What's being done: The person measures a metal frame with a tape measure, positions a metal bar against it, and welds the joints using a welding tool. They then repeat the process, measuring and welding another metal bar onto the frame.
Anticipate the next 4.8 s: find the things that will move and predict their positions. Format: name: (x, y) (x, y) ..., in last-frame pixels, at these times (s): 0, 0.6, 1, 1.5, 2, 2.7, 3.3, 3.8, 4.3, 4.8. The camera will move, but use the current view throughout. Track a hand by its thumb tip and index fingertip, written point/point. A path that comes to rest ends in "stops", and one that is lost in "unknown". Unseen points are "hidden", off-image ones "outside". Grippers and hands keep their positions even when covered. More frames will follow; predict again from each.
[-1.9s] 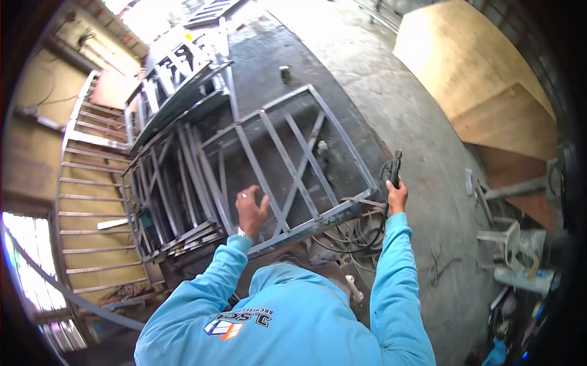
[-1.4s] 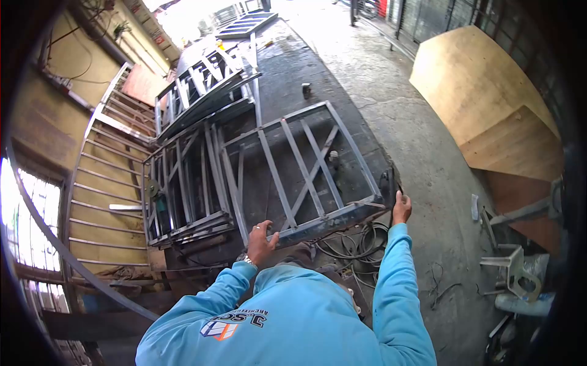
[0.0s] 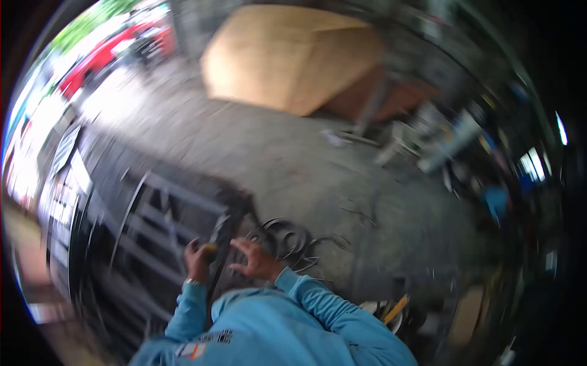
tape measure with yellow blade: (208, 251) (184, 238) (155, 169) (142, 172) (143, 175) (143, 175) (158, 176) (219, 249) (284, 300) (302, 296)
left hand: (205, 246)/(196, 237) (153, 254)/(156, 253) (126, 233)/(128, 232) (125, 233)/(132, 230) (128, 233)/(132, 229) (127, 234)/(130, 229) (127, 231)/(132, 229) (172, 247)/(177, 249) (181, 226)/(174, 231) (177, 220)/(180, 219)
right hand: (232, 266)/(232, 245) (190, 243)/(184, 233) (167, 168)/(168, 167) (157, 167)/(157, 166) (162, 168)/(161, 167) (161, 168)/(160, 168) (172, 177)/(173, 174) (213, 241)/(219, 242) (272, 289)/(275, 296) (290, 281)/(291, 288)

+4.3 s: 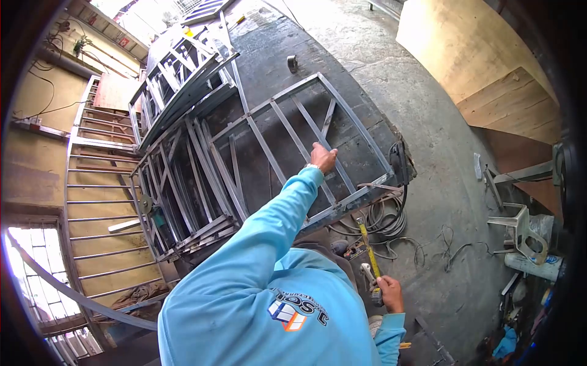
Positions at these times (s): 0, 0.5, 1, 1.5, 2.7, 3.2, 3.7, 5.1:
tape measure with yellow blade: (378, 294) (390, 299) (397, 287) (400, 280) hidden hidden hidden (386, 233)
short square steel bar: (327, 148) (337, 145) (333, 135) (329, 145) (320, 149) (323, 151) (321, 154) (333, 139)
rusty ground clamp: (381, 188) (381, 188) (381, 188) (381, 188) (412, 208) (408, 192) (403, 174) (401, 177)
left hand: (334, 150)/(320, 146) (339, 144)/(340, 143) (341, 138)/(341, 133) (341, 144)/(347, 138) (336, 157)/(328, 159) (326, 169)/(327, 166) (336, 152)/(333, 159) (340, 129)/(341, 141)
right hand: (378, 277)/(373, 283) (394, 280)/(388, 286) (399, 268)/(393, 274) (399, 266)/(393, 268) (393, 183)/(401, 182) (391, 184)/(395, 182) (411, 169)/(414, 167) (388, 217)/(383, 220)

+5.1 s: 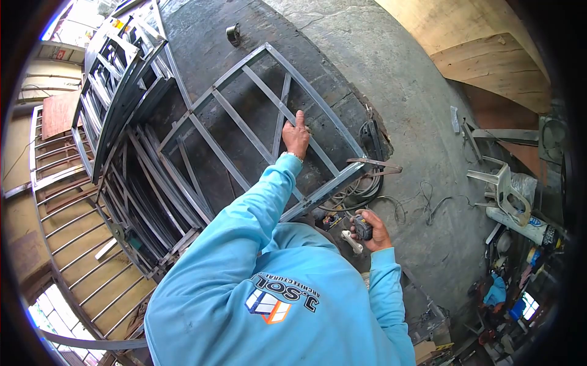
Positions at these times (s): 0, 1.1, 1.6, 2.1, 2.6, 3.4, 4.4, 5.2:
tape measure with yellow blade: (363, 228) (427, 200) (414, 150) (391, 139) (375, 146) stops
short square steel bar: (293, 120) (296, 122) (296, 121) (295, 117) (292, 119) (299, 130) (309, 137) (311, 141)
left hand: (300, 111)/(302, 123) (312, 142)/(304, 143) (310, 124)/(302, 126) (312, 130)/(306, 125) stops
right hand: (364, 212)/(359, 212) (419, 197)/(419, 193) (408, 148)/(408, 145) (387, 139)/(386, 138) (372, 147)/(370, 145) (372, 148)/(371, 145) (373, 146)/(373, 141) (373, 144)/(373, 139)

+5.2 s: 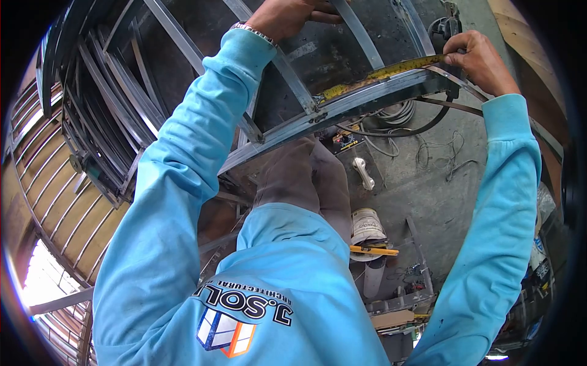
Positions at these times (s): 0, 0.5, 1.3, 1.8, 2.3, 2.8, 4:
short square steel bar: (344, 11) (344, 10) (337, 3) (337, 3) (335, 1) (335, 3) (335, 7)

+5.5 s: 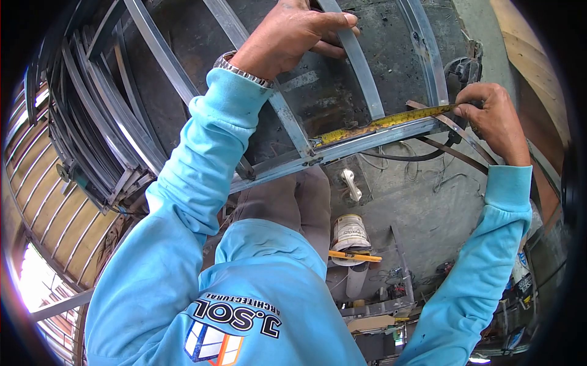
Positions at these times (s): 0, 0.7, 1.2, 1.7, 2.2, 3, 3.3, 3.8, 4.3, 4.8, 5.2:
tape measure with yellow blade: (462, 109) (463, 109) (462, 109) (462, 109) (488, 112) (523, 124) (504, 109) (500, 106) (499, 106) (498, 106) (533, 129)
short square steel bar: (347, 35) (346, 35) (346, 34) (346, 34) (343, 30) (324, 2) (326, 3) (329, 6) stops
left hand: (359, 14)/(350, 10) (357, 15)/(349, 12) (358, 15)/(350, 11) (359, 15)/(349, 10) (361, 20)/(347, 12) (359, 19)/(340, 12) stops
right hand: (460, 109)/(461, 105) (460, 109)/(461, 105) (460, 109)/(461, 105) (460, 110)/(461, 105) (484, 114)/(485, 110) (516, 121)/(517, 118) (498, 109)/(500, 107) (496, 102)/(496, 101) (493, 105)/(493, 104) (494, 103)/(493, 102) (535, 74)/(523, 69)

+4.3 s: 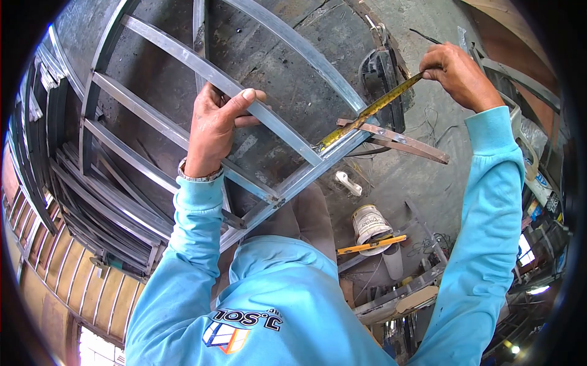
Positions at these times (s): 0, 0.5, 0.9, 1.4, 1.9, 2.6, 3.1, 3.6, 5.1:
tape measure with yellow blade: (434, 72) (433, 72) (465, 94) (313, 24) (300, 13) stops
short square steel bar: (228, 87) (229, 86) (229, 87) (216, 79) (223, 83) (229, 87) (233, 89) (233, 90) hidden
right hand: (427, 74)/(428, 71) (428, 71)/(427, 69) (446, 29)/(436, 26) (281, 2)/outside outside (321, 163)/(316, 134) (321, 160)/(318, 137) stops

